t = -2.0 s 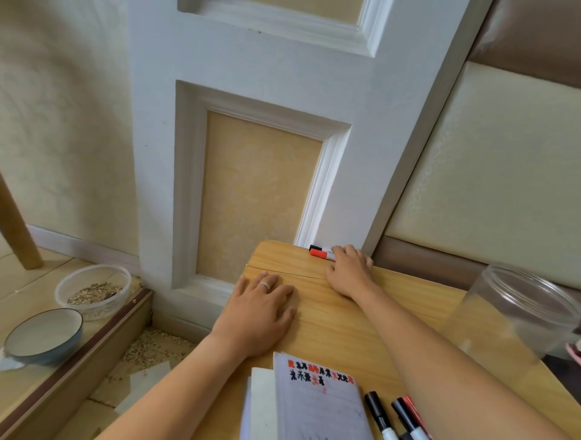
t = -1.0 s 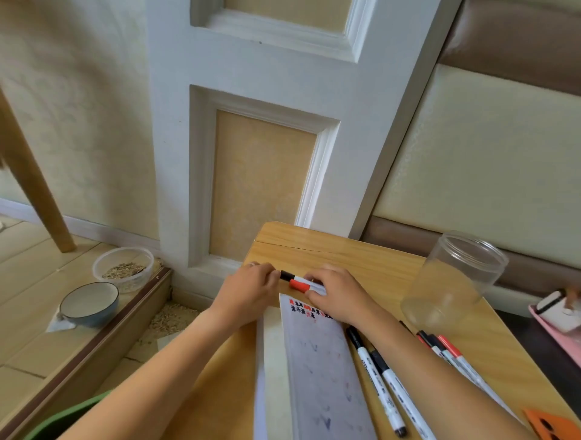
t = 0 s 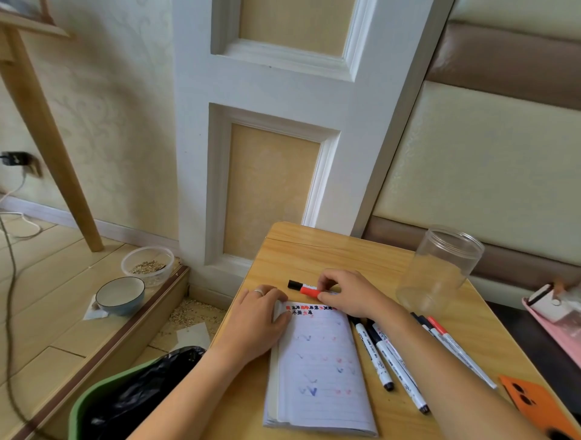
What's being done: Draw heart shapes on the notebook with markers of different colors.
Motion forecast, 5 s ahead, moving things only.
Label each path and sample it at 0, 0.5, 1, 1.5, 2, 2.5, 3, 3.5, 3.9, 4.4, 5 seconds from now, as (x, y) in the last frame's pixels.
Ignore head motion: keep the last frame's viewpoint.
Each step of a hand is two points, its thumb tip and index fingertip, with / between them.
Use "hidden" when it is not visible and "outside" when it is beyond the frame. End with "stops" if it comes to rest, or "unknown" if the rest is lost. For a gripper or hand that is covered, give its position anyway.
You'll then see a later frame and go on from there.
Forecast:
red whiteboard marker: (320, 295) (319, 306) (312, 329) (310, 331) (309, 332) (308, 335) (323, 314) (329, 314) (348, 314) (349, 315) (351, 319)
red marker cap: (310, 291) (304, 302) (302, 326) (297, 323) (275, 296) (287, 290) (287, 296) stops
lined notebook: (320, 365) (320, 365) (320, 365) (320, 365) (320, 365) (320, 365) (317, 363) (319, 387) (316, 391) (313, 395) (313, 395)
left hand: (290, 306)/(289, 293) (283, 316)/(295, 301) (297, 317)/(297, 324) (289, 314)/(297, 318) (279, 296)/(283, 290) (290, 287)/(292, 283) (309, 340)/(292, 284) (305, 363)/(291, 301) (302, 355)/(302, 320) (303, 360)/(302, 312) (301, 360)/(304, 315)
right hand: (318, 295)/(317, 292) (316, 311)/(315, 304) (300, 331)/(307, 331) (294, 325)/(295, 314) (290, 331)/(300, 318) (295, 330)/(302, 314) (327, 312)/(317, 324) (333, 315)/(320, 287) (324, 296)/(320, 304) (323, 309)/(326, 318) (326, 318)/(329, 327)

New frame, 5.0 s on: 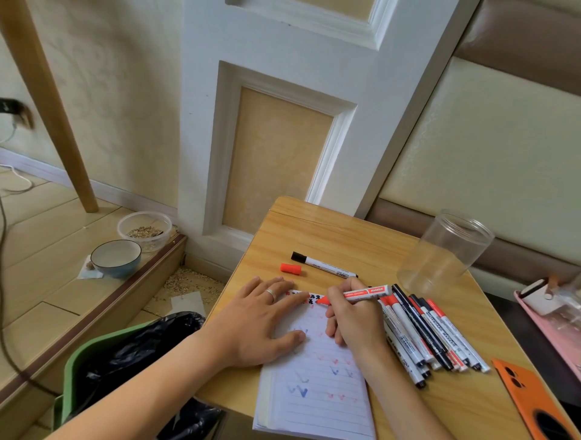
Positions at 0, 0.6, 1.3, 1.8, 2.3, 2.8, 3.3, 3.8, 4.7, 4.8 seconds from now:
red whiteboard marker: (356, 295) (354, 294) (351, 294) (352, 293) (348, 295) (344, 298) (356, 297) (337, 294) (310, 294) (309, 294)
red marker cap: (290, 269) (290, 269) (290, 269) (290, 269) (295, 269) (292, 270) (295, 286) (298, 292) (280, 290) (278, 288)
left hand: (304, 330)/(308, 287) (303, 332)/(307, 288) (304, 332)/(308, 289) (304, 331)/(308, 288) (292, 280)/(298, 270) (289, 272)/(298, 267) (295, 289)/(303, 281) (314, 298)/(311, 293) stops
right hand: (330, 292)/(332, 301) (328, 292)/(333, 301) (325, 291)/(332, 301) (326, 292)/(331, 301) (322, 292)/(327, 301) (318, 291)/(324, 304) (328, 281)/(329, 295) (340, 273)/(329, 288) (320, 282)/(315, 298) (319, 282)/(314, 299)

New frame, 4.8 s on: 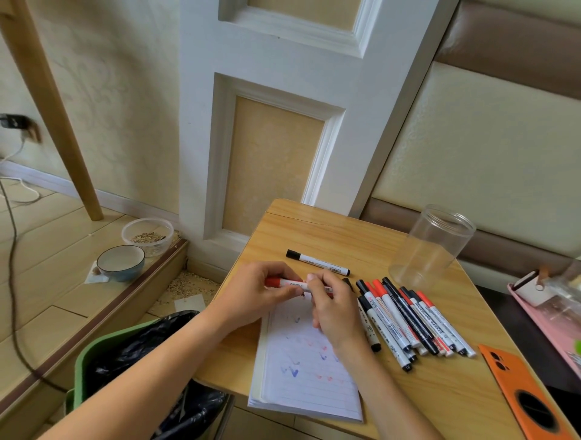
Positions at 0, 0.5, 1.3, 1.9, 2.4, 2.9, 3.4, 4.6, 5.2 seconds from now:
red whiteboard marker: (300, 286) (235, 287) hidden hidden hidden hidden hidden hidden hidden
black whiteboard marker: (318, 263) (318, 263) (318, 263) (308, 260) (305, 250) (303, 301) (301, 296) stops
black marker cap: (293, 255) (293, 255) (293, 255) (291, 255) (293, 245) (293, 295) (293, 291) (291, 286) (286, 288)
left hand: (304, 288)/(303, 285) (236, 285)/(232, 282) (257, 276)/(264, 271) (276, 284)/(279, 279) (278, 284)/(280, 280) (281, 287)/(290, 274) (287, 287)/(290, 290) (292, 285)/(286, 294) (286, 282)/(284, 291)
right hand: (309, 275)/(306, 290) (281, 292)/(287, 293) (286, 292)/(287, 293) (305, 266)/(299, 271) (295, 249)/(298, 243) (294, 303)/(298, 297) (294, 302)/(301, 298) (295, 293)/(297, 293) (287, 292)/(302, 287)

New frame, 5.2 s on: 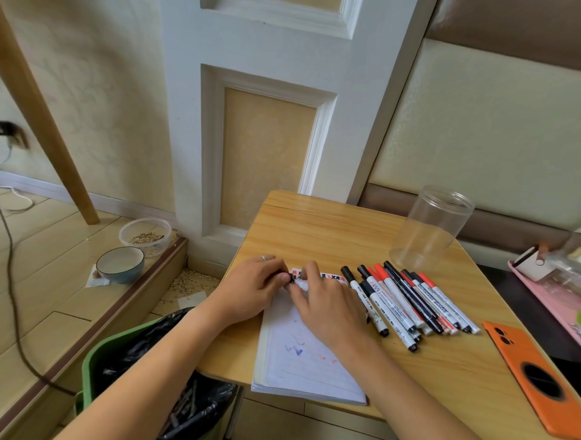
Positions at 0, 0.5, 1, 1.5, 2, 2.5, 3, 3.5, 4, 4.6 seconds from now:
black whiteboard marker: (302, 284) (297, 292) (294, 291) (327, 262) (346, 261) (350, 265) (344, 266) stops
black marker cap: (287, 278) (296, 255) (298, 260) stops
left hand: (287, 272)/(286, 280) (301, 251)/(297, 246) (294, 252)/(298, 242) (293, 289)/(286, 258) (285, 287)/(297, 266) (299, 303)/(299, 267) (298, 302)/(300, 268) stops
right hand: (289, 281)/(303, 276) (287, 289)/(293, 290) (281, 288)/(292, 290) (329, 260)/(330, 257) (319, 268)/(320, 253) (317, 259)/(323, 268) (314, 266)/(321, 276) (315, 268)/(322, 277) stops

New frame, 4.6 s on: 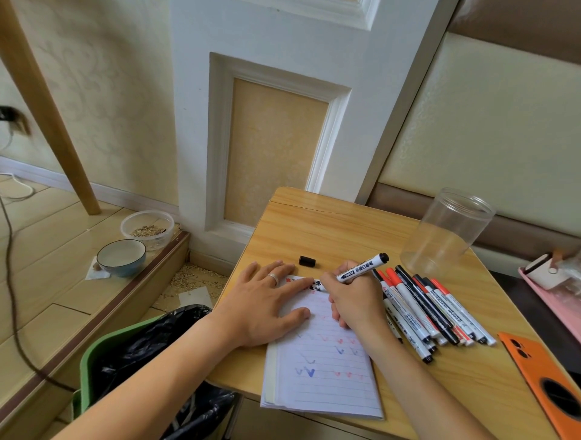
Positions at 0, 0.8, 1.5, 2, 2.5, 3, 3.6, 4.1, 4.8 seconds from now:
black whiteboard marker: (356, 270) (360, 273) (357, 278) (364, 278) (358, 275) (358, 281) (338, 278) (302, 272) (304, 275)
black marker cap: (307, 261) (307, 261) (307, 264) (309, 273) (310, 279) (292, 281) (295, 279) (265, 262) (268, 266)
left hand: (307, 308)/(313, 273) (311, 308)/(313, 274) (303, 261)/(310, 257) (305, 272)/(312, 266) (313, 283)/(316, 275) (302, 284)/(306, 278) (310, 282)/(311, 279) (304, 267)/(299, 260) (303, 273)/(298, 269)
right hand: (326, 273)/(333, 284) (330, 265)/(333, 277) (327, 267)/(330, 282) (331, 265)/(332, 276) (320, 267)/(329, 276) (340, 260)/(336, 275) (350, 252)/(336, 270) (303, 272)/(306, 276) (305, 277)/(310, 279)

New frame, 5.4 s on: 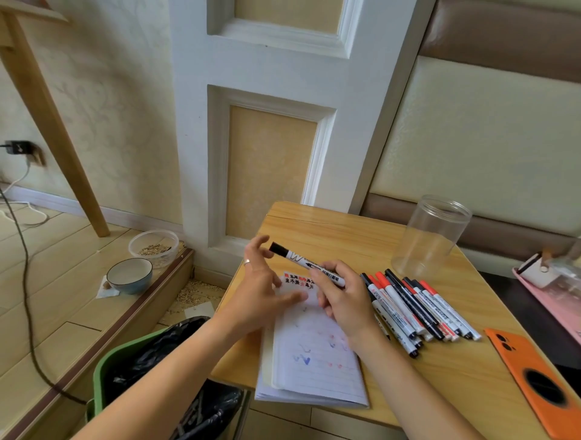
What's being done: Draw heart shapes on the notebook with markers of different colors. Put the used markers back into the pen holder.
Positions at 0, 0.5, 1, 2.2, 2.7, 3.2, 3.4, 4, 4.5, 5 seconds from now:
black whiteboard marker: (308, 265) (366, 287) hidden hidden hidden hidden hidden hidden hidden hidden
black marker cap: (279, 249) (365, 278) hidden hidden hidden hidden hidden hidden hidden hidden
lined notebook: (310, 339) (311, 342) (311, 339) (309, 327) stops
clear plastic jar: (431, 238) (431, 238) (431, 238) (431, 238) (431, 236) (395, 213) (372, 201) (341, 229) (350, 229) (335, 256)
bunch of red and black markers: (399, 311) (399, 311) (391, 303) (385, 308) (399, 293) (397, 294) (386, 290) (412, 223) (371, 169) (345, 204)
left hand: (306, 292)/(279, 243) (291, 302)/(310, 289) (312, 296)/(328, 292) (351, 260)/(340, 255) (463, 242)/(419, 190) (422, 220)/(387, 178) (388, 227)/(363, 173) (357, 260)/(326, 198) (367, 258)/(335, 197) (362, 259)/(333, 203)
right hand: (313, 270)/(314, 271) (347, 303)/(367, 299) (348, 305)/(381, 279) (371, 300)/(388, 281) (391, 287)/(403, 272) (383, 292)/(397, 280) (381, 293)/(393, 278) (396, 217)/(411, 214) (349, 167)/(366, 153) (328, 199)/(339, 179)

